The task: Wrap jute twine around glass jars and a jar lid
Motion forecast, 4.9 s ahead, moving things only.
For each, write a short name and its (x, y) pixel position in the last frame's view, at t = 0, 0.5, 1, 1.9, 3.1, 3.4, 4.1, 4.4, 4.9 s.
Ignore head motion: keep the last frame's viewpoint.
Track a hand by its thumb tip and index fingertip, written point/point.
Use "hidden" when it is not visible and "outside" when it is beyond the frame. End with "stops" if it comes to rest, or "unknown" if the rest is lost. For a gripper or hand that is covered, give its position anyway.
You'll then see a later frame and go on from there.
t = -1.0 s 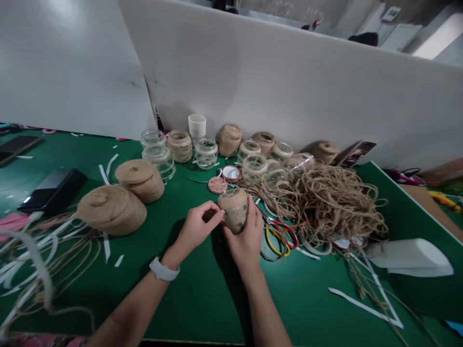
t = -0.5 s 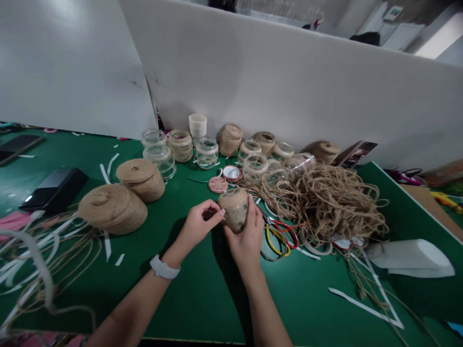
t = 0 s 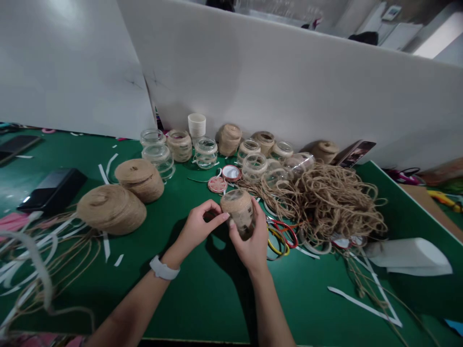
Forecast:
burlap-wrapped glass jar: (239, 212) (247, 219) (247, 220) (243, 215) (242, 215) (243, 217) (253, 220) (255, 217) (254, 212)
small white tape backing strip: hidden hidden hidden hidden hidden (227, 218) (238, 221) (224, 213) (224, 198)
left hand: (228, 214)/(221, 216) (236, 226)/(229, 226) (235, 223)/(228, 221) (230, 219)/(230, 222) (226, 221)/(227, 225) (221, 219)/(223, 223) (236, 225)/(232, 219) (225, 214)/(223, 221) (222, 204)/(219, 194)
right hand: (233, 221)/(252, 198) (242, 233)/(248, 208) (244, 229)/(244, 208) (238, 223)/(241, 203) (236, 225)/(239, 205) (238, 226)/(240, 206) (253, 226)/(252, 209) (256, 219)/(252, 202) (247, 211)/(264, 181)

